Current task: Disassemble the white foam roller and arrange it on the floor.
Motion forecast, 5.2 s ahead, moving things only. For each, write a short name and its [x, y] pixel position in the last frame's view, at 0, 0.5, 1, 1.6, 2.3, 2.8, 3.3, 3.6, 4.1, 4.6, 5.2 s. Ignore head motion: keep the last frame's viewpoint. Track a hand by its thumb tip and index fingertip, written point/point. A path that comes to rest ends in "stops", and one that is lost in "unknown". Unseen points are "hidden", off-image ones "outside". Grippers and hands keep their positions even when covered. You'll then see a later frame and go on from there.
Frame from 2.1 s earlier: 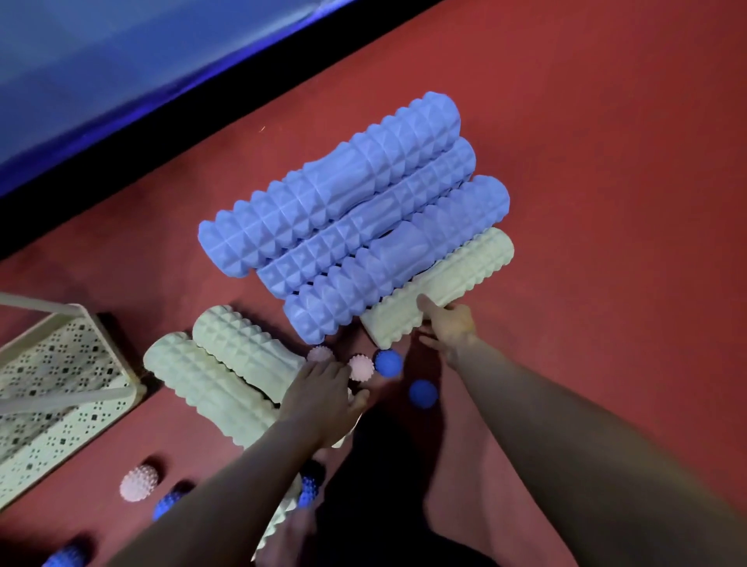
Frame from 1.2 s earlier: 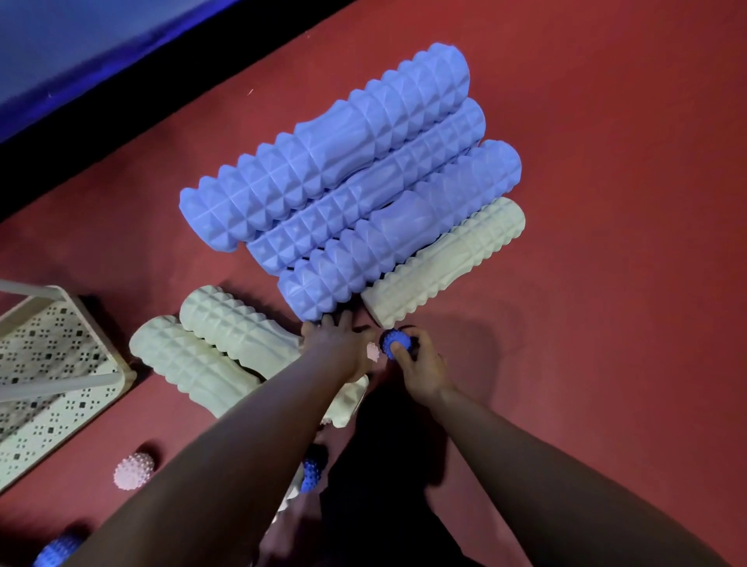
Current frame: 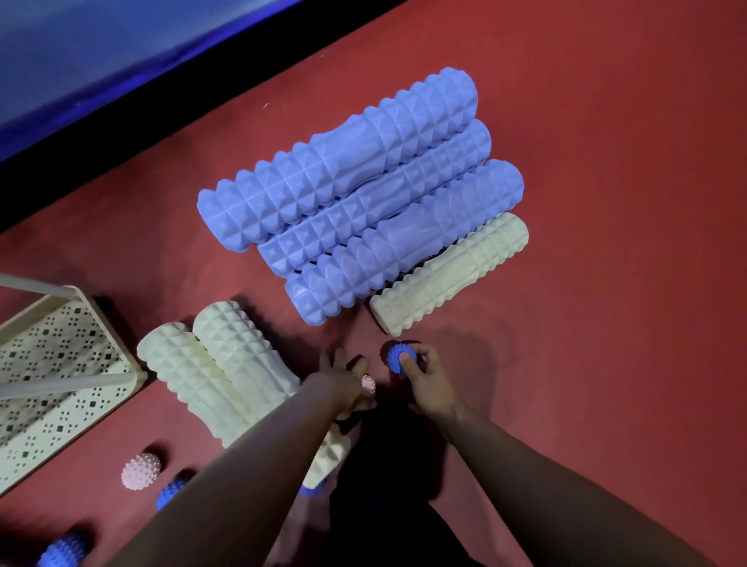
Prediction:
white foam roller: [299, 501] [299, 501] [299, 501] [299, 501] outside [110, 475] [448, 279] [497, 321] [464, 315] [475, 310] [521, 300]
white foam roller: [266, 380] [266, 380] [266, 380] [266, 380] [266, 380] [266, 380] [266, 380] [266, 380] [266, 380] [266, 380] [230, 440]
pink spiky massage ball: hidden hidden [237, 370] [78, 485] [103, 466] stops
pink spiky massage ball: [366, 385] [372, 381] [257, 414] [94, 510] [129, 497] stops
blue spiky massage ball: [402, 358] [396, 355] [315, 301] [128, 442] [162, 428] stops
blue spiky massage ball: hidden [407, 389] [354, 327] [262, 394] [167, 463] stops
left hand: [377, 405]/[356, 367] [379, 393]/[361, 381] [239, 358]/[240, 377] [50, 507]/[46, 512] outside/[148, 516] [123, 412]/[181, 399] [410, 284]/[426, 299] [357, 303]/[359, 291] [309, 357]/[314, 345] [263, 380]/[253, 374] [237, 424]/[230, 408]
right hand: [399, 352]/[403, 352] [397, 350]/[398, 349] [299, 302]/[303, 291] [93, 475]/[79, 451] [166, 428]/[166, 395] [125, 379]/[211, 381] [432, 263]/[426, 264] [489, 295]/[490, 316] [453, 300]/[460, 321] [386, 325]/[407, 310] [217, 426]/[274, 384]

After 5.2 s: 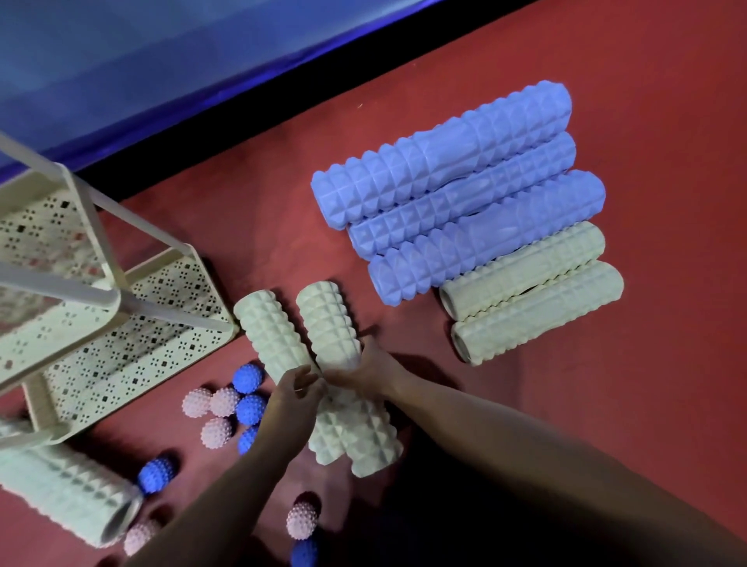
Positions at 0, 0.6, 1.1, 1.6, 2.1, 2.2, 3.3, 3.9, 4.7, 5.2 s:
white foam roller: [348, 376] [465, 300] [540, 287] [541, 297] [558, 293] [582, 290] stops
white foam roller: [287, 365] [287, 365] [295, 371] [296, 369] [353, 345] [376, 326] [614, 285] [606, 370] [586, 366] outside
left hand: [321, 380]/[313, 367] [320, 350]/[316, 352] [330, 389]/[276, 390] [330, 376]/[290, 397] [367, 384]/[326, 347] [389, 371]/[349, 332] [554, 349]/[547, 285] [494, 328]/[487, 294] [438, 339]/[433, 302] [277, 401]/[252, 309]
right hand: [311, 376]/[351, 353] [457, 289]/[470, 298] [528, 252]/[556, 292] [536, 262]/[550, 303] [530, 282]/[551, 294] [491, 294]/[507, 293] [564, 277]/[564, 296] [597, 351]/[589, 370] [580, 351]/[593, 369] [581, 290]/[579, 228]

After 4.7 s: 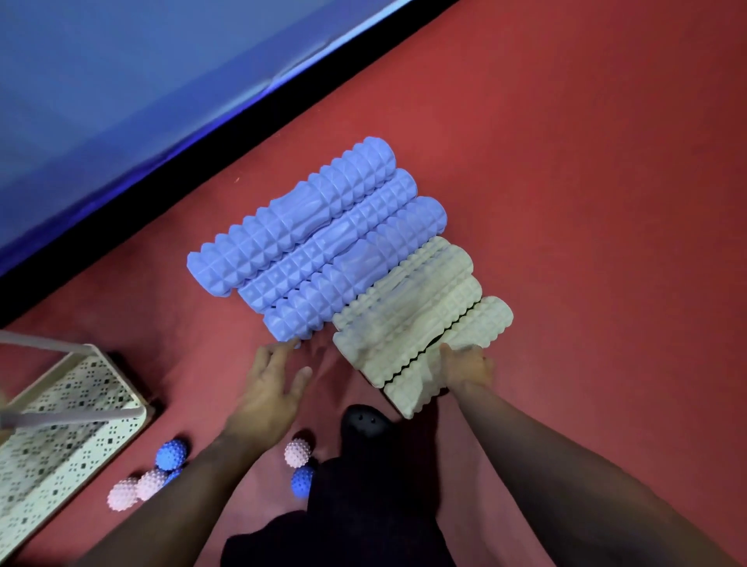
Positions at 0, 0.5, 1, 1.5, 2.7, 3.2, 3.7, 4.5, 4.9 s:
white foam roller: [449, 355] [489, 390] stops
white foam roller: outside outside outside outside outside outside hidden hidden [402, 346]
left hand: [307, 370]/[300, 340] [70, 464]/[69, 401] unknown
right hand: [445, 344]/[464, 355] [303, 323]/[322, 274] unknown

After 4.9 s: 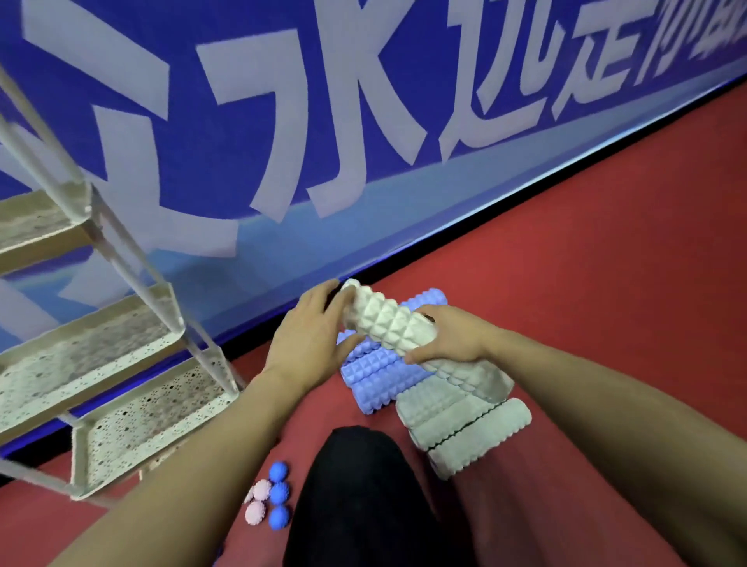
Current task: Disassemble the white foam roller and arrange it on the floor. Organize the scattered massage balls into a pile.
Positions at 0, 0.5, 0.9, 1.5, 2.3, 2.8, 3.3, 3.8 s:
white foam roller: [423, 341] [474, 401] [479, 417] [473, 404] hidden hidden hidden hidden
left hand: [359, 338]/[348, 291] [355, 357]/[344, 346] [345, 380]/[336, 372] [316, 374]/[304, 367] [64, 502]/[54, 458] outside outside outside
right hand: [403, 361]/[413, 331] [460, 385]/[478, 404] [468, 400]/[478, 428] [449, 388]/[465, 394] [171, 435]/[188, 394] [55, 524]/[93, 450] [73, 508]/[108, 441] [150, 547]/[168, 500]

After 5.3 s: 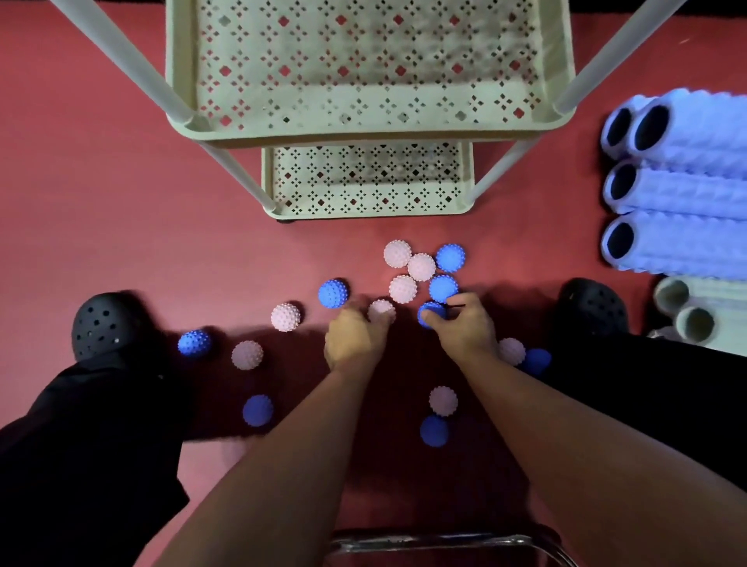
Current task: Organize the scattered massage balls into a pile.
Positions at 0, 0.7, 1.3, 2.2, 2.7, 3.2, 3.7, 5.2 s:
blue spiky massage ball: [432, 314] [413, 318] stops
blue spiky massage ball: [334, 293] [333, 293] [375, 281] [373, 272] stops
pink spiky massage ball: [286, 317] [286, 317] [286, 317] [335, 302] [361, 299] stops
pink spiky massage ball: [247, 354] [247, 354] [247, 354] [247, 354] [247, 354] [247, 354] [277, 345] [444, 324]
blue spiky massage ball: [194, 343] [194, 343] [194, 343] [194, 343] [194, 343] [192, 338] [217, 335] [343, 279]
left hand: [391, 310]/[371, 309] [346, 304]/[327, 282] [379, 282]/[361, 267] [349, 305]/[328, 293] [341, 305]/[331, 291] [205, 337]/[184, 323] [229, 334]/[201, 335] [274, 405]/[257, 382]
right hand: [422, 312]/[447, 303] [435, 292]/[459, 294] [427, 295]/[444, 288] [443, 276]/[459, 260] [445, 278]/[462, 257] [265, 345]/[273, 312] [270, 357]/[281, 339] [430, 399]/[459, 385]

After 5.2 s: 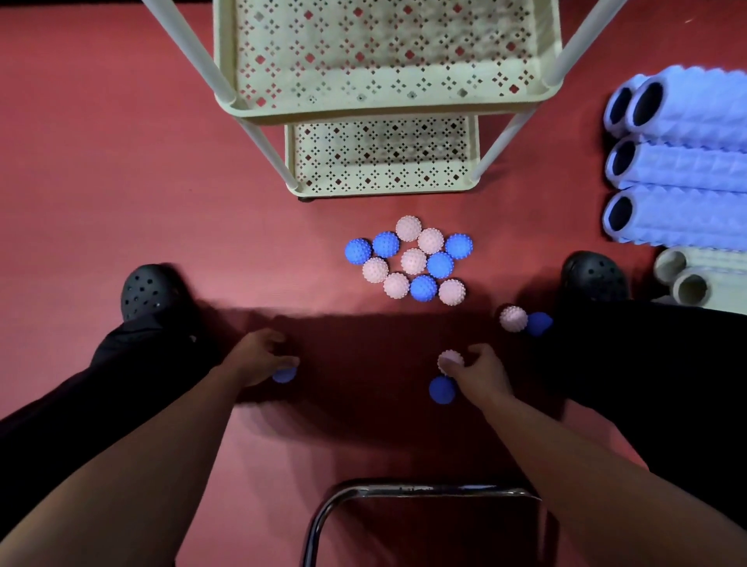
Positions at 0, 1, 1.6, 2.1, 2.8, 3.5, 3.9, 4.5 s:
blue spiky massage ball: [284, 372] [367, 297] [374, 297] stops
pink spiky massage ball: [451, 362] [431, 311] [432, 321] stops
blue spiky massage ball: [442, 389] [406, 318] [395, 317] stops
pink spiky massage ball: [514, 318] [514, 318] [514, 318] [514, 313] [467, 269] stops
blue spiky massage ball: [539, 323] [539, 323] [534, 318] [530, 314] [486, 282] [457, 319] stops
left hand: [297, 364]/[281, 345] [371, 295]/[360, 296] [369, 297]/[351, 302] [365, 290]/[351, 294] [371, 285]/[359, 292] [371, 294]/[360, 301] [374, 299]/[363, 297] [440, 369]/[372, 264]
right hand: [438, 360]/[466, 350] [431, 303]/[419, 307] [486, 311]/[509, 299] [498, 323]/[516, 311] [474, 280]/[480, 274] [460, 303]/[458, 311] [481, 311]/[483, 309] [609, 370]/[619, 273]

